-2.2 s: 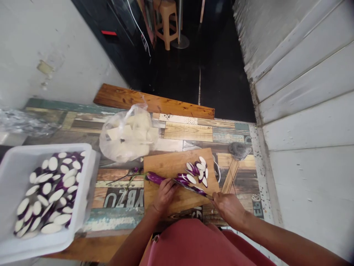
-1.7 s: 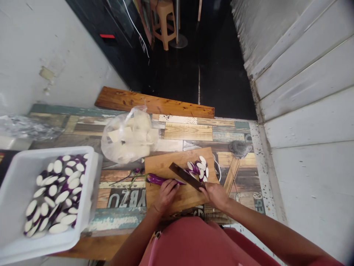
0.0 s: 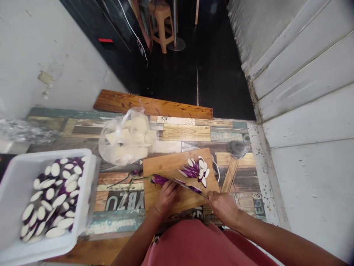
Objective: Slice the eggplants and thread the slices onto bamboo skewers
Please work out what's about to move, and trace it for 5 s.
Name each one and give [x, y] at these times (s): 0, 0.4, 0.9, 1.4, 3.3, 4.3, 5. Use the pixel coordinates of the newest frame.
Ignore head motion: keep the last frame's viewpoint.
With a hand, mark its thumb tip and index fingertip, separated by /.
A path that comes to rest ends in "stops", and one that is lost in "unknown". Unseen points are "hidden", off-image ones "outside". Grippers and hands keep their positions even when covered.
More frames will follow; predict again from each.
cleaver with wooden handle: [189, 187] [189, 190] [183, 182] [189, 187] [181, 178] [190, 191] [186, 191]
left hand: [174, 192]/[181, 186] [170, 191]/[175, 190] [171, 192]/[176, 187] [180, 194]/[186, 189] [175, 192]/[182, 187] [167, 195]/[173, 189] [167, 194]/[173, 188]
right hand: [209, 199]/[211, 200] [215, 204]/[212, 205] [198, 192]/[202, 193] [211, 198]/[211, 200] [195, 190]/[199, 192] [208, 202]/[212, 206] [201, 201]/[204, 204]

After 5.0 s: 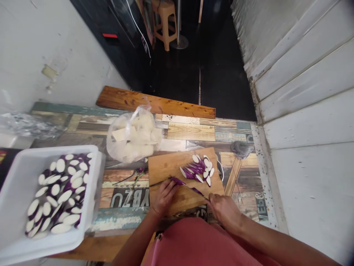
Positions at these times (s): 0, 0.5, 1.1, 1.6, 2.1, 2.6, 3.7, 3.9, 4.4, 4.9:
cleaver with wooden handle: [191, 190] [190, 190] [189, 191] [187, 189] [186, 188] [187, 192] [196, 182] [192, 189] [195, 206] [222, 194]
long purple eggplant: [173, 181] [172, 179] [170, 183] [171, 183] [170, 183] [169, 183] [139, 175] [139, 174] hidden hidden
left hand: [172, 192]/[179, 186] [172, 192]/[179, 188] [169, 193]/[176, 188] [169, 194]/[175, 188] [169, 193]/[174, 186] [168, 195]/[174, 189] [142, 178]/[141, 175] [140, 175]/[140, 172] [195, 188]/[200, 176] [171, 177]/[174, 168]

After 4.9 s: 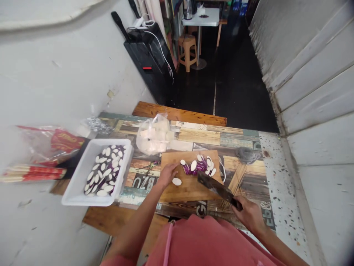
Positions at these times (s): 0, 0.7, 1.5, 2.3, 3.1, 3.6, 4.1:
cleaver with wooden handle: [217, 188] [225, 185] [218, 179] [217, 148] [222, 145] stops
oval eggplant end slice: [176, 181] [176, 181] [176, 180] [183, 180] [187, 179] [195, 183] [194, 178]
left hand: [177, 171]/[181, 164] [172, 181]/[176, 176] [172, 183]/[177, 178] [182, 186]/[184, 179] [187, 187]/[190, 180] [191, 187]/[196, 185] [190, 180]/[195, 179]
right hand: [234, 203]/[233, 200] [235, 198]/[235, 197] [233, 196]/[233, 195] [222, 161]/[225, 157] [207, 165]/[208, 164] [191, 180]/[192, 189] [190, 177]/[194, 185]

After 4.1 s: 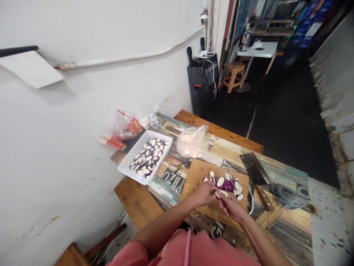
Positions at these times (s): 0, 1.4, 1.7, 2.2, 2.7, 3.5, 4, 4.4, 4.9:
bunch of eggplant stem scraps: [186, 163] [186, 162] [185, 164] [185, 166] [182, 163] [172, 160] [169, 154] [232, 184] outside
oval eggplant end slice: [222, 194] [241, 209] [244, 215] [246, 225] [246, 228] [209, 183] [193, 169] [226, 198] outside
left hand: [216, 194]/[221, 196] [188, 167]/[191, 161] [186, 167]/[187, 167] [186, 171]/[189, 168] [184, 160]/[184, 159] [175, 155]/[175, 155] [176, 152]/[177, 154] [234, 187]/[232, 187] outside
right hand: [218, 191]/[219, 201] [237, 206]/[235, 210] [241, 211]/[237, 213] [243, 222]/[239, 225] [242, 225]/[239, 226] [204, 182]/[203, 179] [190, 163]/[188, 163] [221, 196]/[218, 188] outside

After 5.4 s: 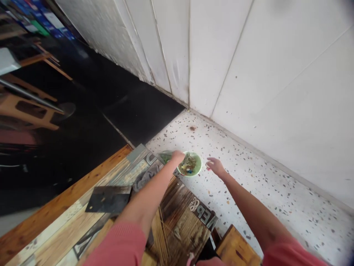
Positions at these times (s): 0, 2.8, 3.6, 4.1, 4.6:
pile of eggplant slices: [109, 265] [109, 265] [108, 263] outside outside
oval eggplant end slice: [209, 164] [172, 220] hidden hidden hidden

